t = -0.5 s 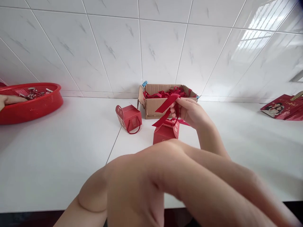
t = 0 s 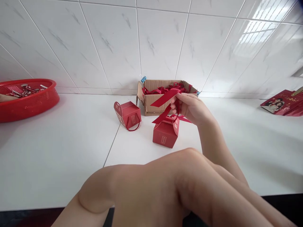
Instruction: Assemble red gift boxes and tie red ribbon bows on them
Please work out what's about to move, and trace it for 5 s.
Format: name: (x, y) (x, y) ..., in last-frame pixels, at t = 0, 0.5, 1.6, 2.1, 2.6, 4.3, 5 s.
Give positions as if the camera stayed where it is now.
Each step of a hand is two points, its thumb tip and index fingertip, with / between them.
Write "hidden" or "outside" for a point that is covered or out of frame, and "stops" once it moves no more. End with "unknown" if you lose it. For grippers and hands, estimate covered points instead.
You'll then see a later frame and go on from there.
small red gift box with rounded flaps: (166, 133) (165, 127) (168, 132) stops
red satin ribbon: (167, 105) (171, 95) (170, 107) (166, 105) (167, 101) (172, 119) (174, 123)
right hand: (175, 93)/(173, 102) (177, 92)/(174, 102) (177, 91)/(176, 102) (170, 96)/(176, 108) (172, 96)/(169, 105) (184, 125)/(186, 131) (187, 127)/(192, 132)

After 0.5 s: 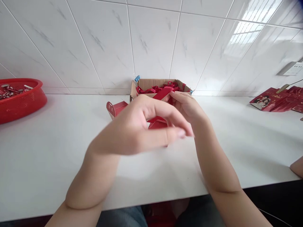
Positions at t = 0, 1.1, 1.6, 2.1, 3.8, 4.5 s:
red satin ribbon: (163, 94) (163, 106) (159, 105) (161, 100) (166, 118) (168, 122)
right hand: (170, 91)/(167, 101) (169, 90)/(169, 101) (163, 95)/(170, 107) (164, 96)/(162, 104) (178, 124)/(180, 129) (181, 126)/(186, 131)

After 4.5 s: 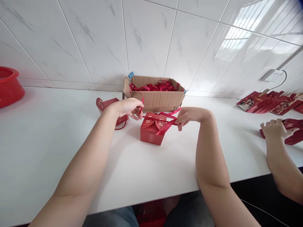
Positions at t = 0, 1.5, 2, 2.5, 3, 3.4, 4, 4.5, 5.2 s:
small red gift box with rounded flaps: (153, 129) (153, 129) (147, 126) (149, 127) (149, 127) (150, 128) stops
red satin ribbon: (161, 120) (159, 116) (151, 115) (149, 116) (150, 116) (151, 117) (151, 117) (152, 117) (157, 118)
left hand: (146, 108)/(140, 110) (148, 124)/(145, 113) (138, 90)/(139, 96) (125, 78)/(126, 76) (114, 85)/(106, 70) (145, 119)/(144, 115) (145, 119)/(142, 119) (145, 119)/(142, 118) (147, 118)/(143, 117)
right hand: (174, 125)/(178, 130) (167, 125)/(174, 124) (175, 94)/(176, 104) (188, 83)/(187, 87) (194, 85)/(194, 85) (159, 118)/(157, 117) (156, 118)/(158, 118) (158, 118)/(159, 119) (157, 111)/(165, 123)

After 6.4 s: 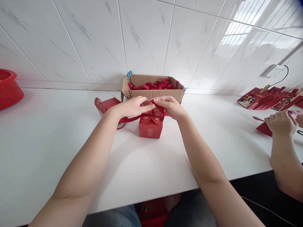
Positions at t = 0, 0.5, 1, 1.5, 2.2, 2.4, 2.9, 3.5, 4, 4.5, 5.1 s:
left hand: (154, 109)/(146, 110) (156, 100)/(152, 106) (155, 101)/(151, 104) (154, 100)/(151, 103) (147, 113)/(144, 113) (148, 112)/(145, 113) (154, 105)/(155, 104) (152, 104)/(151, 103) (153, 101)/(148, 104) (151, 109)/(148, 109) (148, 108)/(147, 106)
right hand: (155, 100)/(152, 105) (153, 103)/(153, 107) (152, 110)/(152, 110) (150, 110)/(153, 110) (152, 109)/(156, 112) (151, 109)/(154, 113) (154, 114)/(156, 117) (151, 109)/(152, 117) (150, 109)/(155, 115) (151, 106)/(152, 107) (151, 106)/(154, 105)

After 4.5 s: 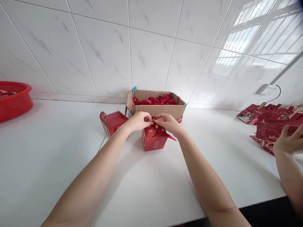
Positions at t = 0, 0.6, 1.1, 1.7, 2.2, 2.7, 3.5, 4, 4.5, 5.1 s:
red satin ribbon: (158, 126) (156, 125) (156, 125) (155, 126) (157, 125) (158, 125) (155, 127) (156, 129) (159, 130) (157, 132)
left hand: (154, 124)/(151, 124) (152, 123)/(151, 121) (152, 119)/(151, 118) (156, 127)/(156, 119) (156, 126)/(152, 123) (155, 124)/(155, 126) (151, 127)/(152, 128) (154, 127)/(153, 127) (153, 126)/(155, 126) (152, 125)/(155, 123)
right hand: (155, 121)/(155, 121) (155, 121)/(157, 120) (154, 124)/(154, 125) (154, 122)/(159, 128) (154, 120)/(160, 128) (156, 118)/(159, 127) (164, 129)/(162, 127) (156, 126)/(171, 128) (164, 140)/(168, 139) (155, 127)/(155, 127)

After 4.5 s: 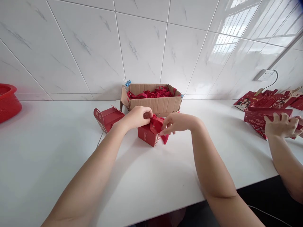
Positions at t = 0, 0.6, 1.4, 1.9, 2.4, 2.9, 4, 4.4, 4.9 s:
small red gift box with rounded flaps: (150, 132) (150, 133) (150, 133) (150, 133) (150, 133) (153, 134) (155, 135) stops
left hand: (149, 120)/(151, 120) (148, 119)/(151, 116) (150, 122)/(149, 120) (148, 121)/(144, 120) (150, 121)/(148, 122) (150, 121)/(152, 123) (149, 122)/(151, 123) stops
right hand: (162, 133)/(166, 132) (151, 120)/(151, 121) (155, 122)/(152, 121) (155, 123)/(153, 122) (158, 125)/(155, 120) (159, 132)/(160, 130) (166, 125)/(154, 124) (166, 127)/(153, 124) (167, 129)/(154, 123)

